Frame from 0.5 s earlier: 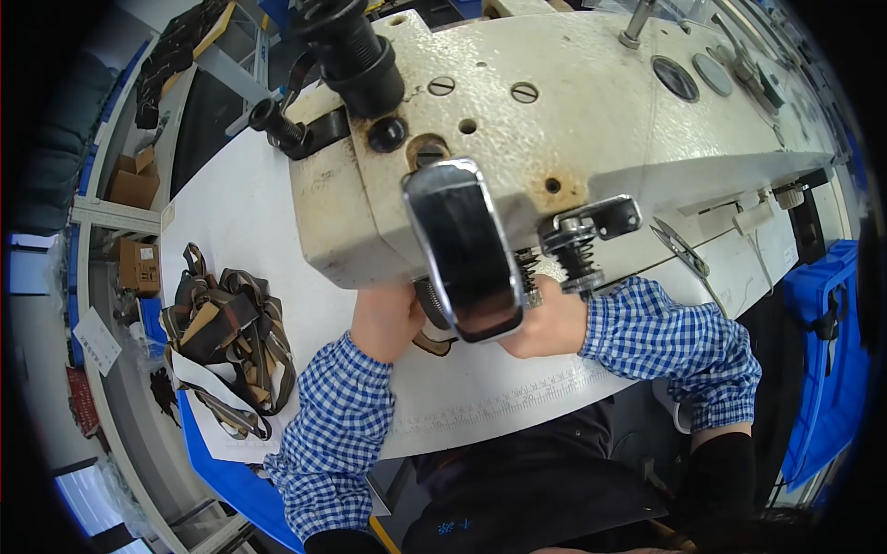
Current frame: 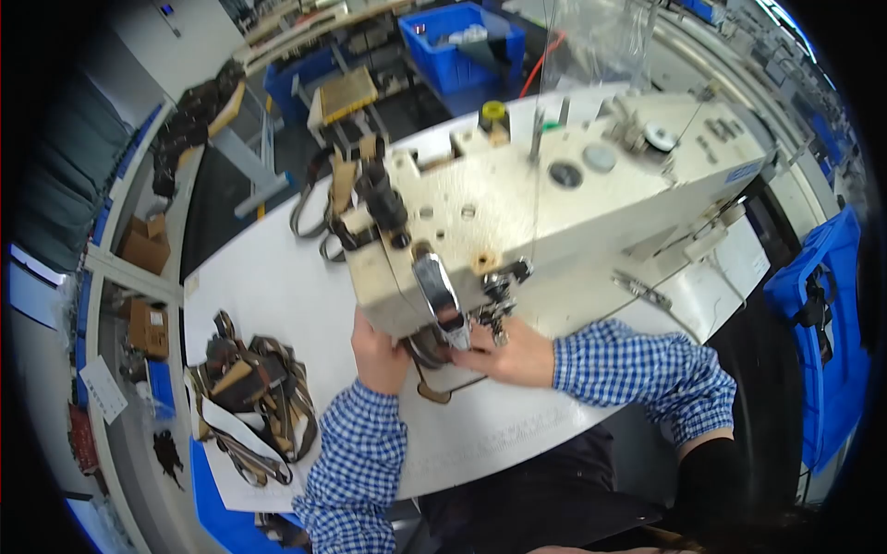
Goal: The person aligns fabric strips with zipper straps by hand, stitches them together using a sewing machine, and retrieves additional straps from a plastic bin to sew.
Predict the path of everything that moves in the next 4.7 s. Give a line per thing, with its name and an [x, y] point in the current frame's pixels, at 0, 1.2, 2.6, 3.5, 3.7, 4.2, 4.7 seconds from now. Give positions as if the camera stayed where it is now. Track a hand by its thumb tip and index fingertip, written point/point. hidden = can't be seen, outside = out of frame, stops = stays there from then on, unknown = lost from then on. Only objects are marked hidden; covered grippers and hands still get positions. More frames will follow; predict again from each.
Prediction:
dark brown strap loop with tan fabric patch: [428, 360] [441, 408] [469, 398] [465, 370] [460, 359] [457, 371] [454, 384]
left hand: [399, 325]/[399, 301] [439, 391]/[438, 357] [460, 383]/[449, 349] [457, 382]/[450, 349] [453, 376]/[449, 349] [430, 349]/[430, 334] [448, 362]/[444, 340]
right hand: [475, 358]/[453, 348] [484, 429]/[462, 414] [487, 459]/[467, 453] [500, 432]/[482, 414] [492, 409]/[477, 392] [486, 360]/[465, 342] [486, 370]/[462, 351]

